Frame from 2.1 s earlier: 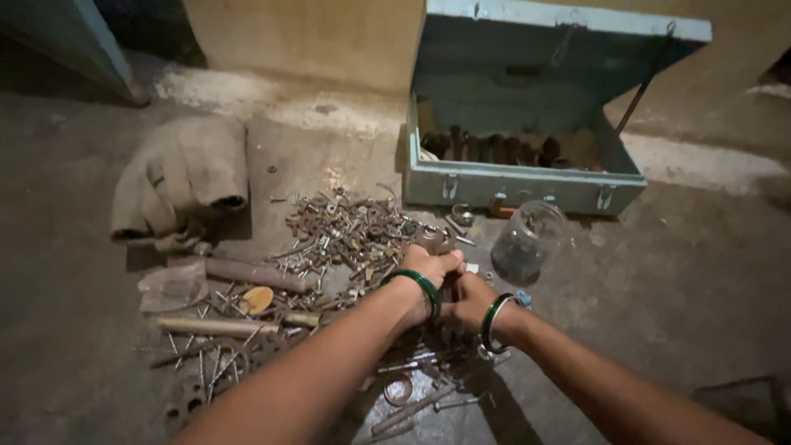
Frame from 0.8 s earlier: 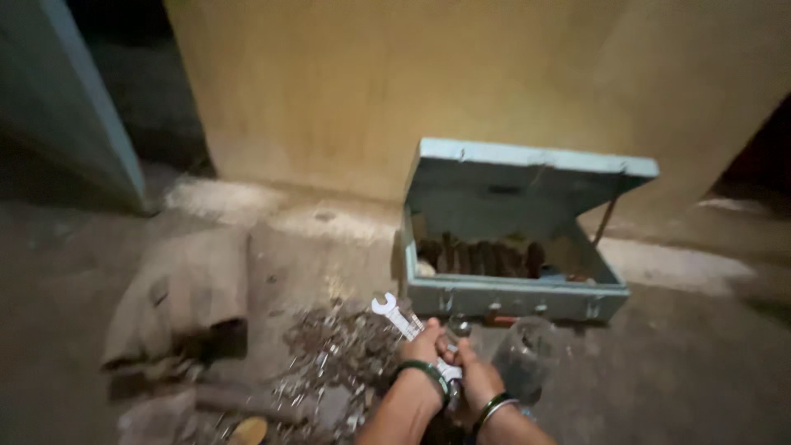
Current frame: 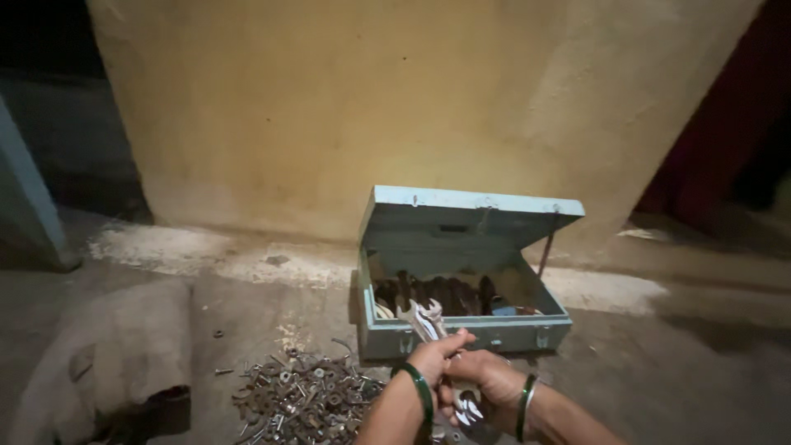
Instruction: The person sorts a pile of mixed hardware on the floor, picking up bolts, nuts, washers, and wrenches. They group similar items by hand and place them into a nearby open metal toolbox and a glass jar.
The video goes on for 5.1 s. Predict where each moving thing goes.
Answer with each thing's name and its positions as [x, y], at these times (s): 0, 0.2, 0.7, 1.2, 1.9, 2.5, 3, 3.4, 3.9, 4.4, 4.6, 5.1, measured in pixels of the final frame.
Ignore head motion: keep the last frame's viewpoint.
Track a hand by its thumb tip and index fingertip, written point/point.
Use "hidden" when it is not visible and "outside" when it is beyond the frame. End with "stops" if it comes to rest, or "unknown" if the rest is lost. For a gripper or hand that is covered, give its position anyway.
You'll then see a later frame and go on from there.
bunch of steel wrenches: [444, 356] [457, 340] [412, 287] [393, 303] stops
left hand: [460, 332]/[473, 343] [443, 321]/[449, 341] [402, 379]/[390, 319] [398, 353]/[395, 316] [395, 361]/[392, 319] outside outside outside outside outside outside outside
right hand: [442, 362]/[443, 381] [450, 347]/[452, 359] [408, 300]/[413, 299] [391, 320]/[394, 317] [401, 316]/[396, 305] [285, 435]/[271, 425] outside outside outside outside outside outside

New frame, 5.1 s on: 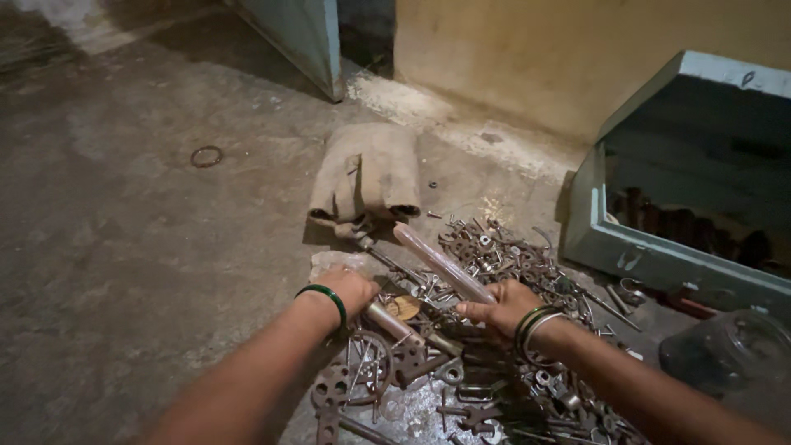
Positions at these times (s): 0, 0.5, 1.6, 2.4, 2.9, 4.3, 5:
plastic-wrapped brown bar: [447, 267] [467, 254] [509, 276] outside outside hidden hidden
shiny metal tube: [384, 319] [424, 312] [501, 283] [789, 245] outside hidden hidden
left hand: [359, 302]/[363, 299] [379, 298]/[394, 291] [488, 225]/[487, 243] [708, 241]/[674, 240] [701, 307]/[683, 240] [688, 312]/[689, 243] [669, 312]/[687, 250]
right hand: [462, 311]/[479, 321] [473, 298]/[484, 307] [504, 293]/[488, 314] [777, 290]/[769, 299] outside [753, 266]/[773, 281] [755, 268]/[771, 267]

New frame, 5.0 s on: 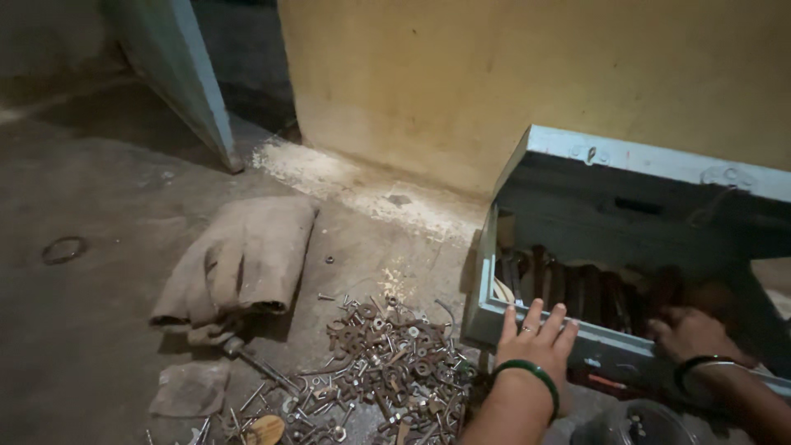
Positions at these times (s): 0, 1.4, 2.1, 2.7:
thin metal rod with a thick end: [263, 367] [279, 375] [323, 313] [393, 380]
left hand: [559, 397]/[570, 321] [257, 359]/[263, 358] [328, 332]/[327, 322] [385, 349]/[385, 353]
right hand: [653, 321]/[670, 318] [392, 407]/[387, 392] [373, 415]/[369, 389] [397, 430]/[415, 434]

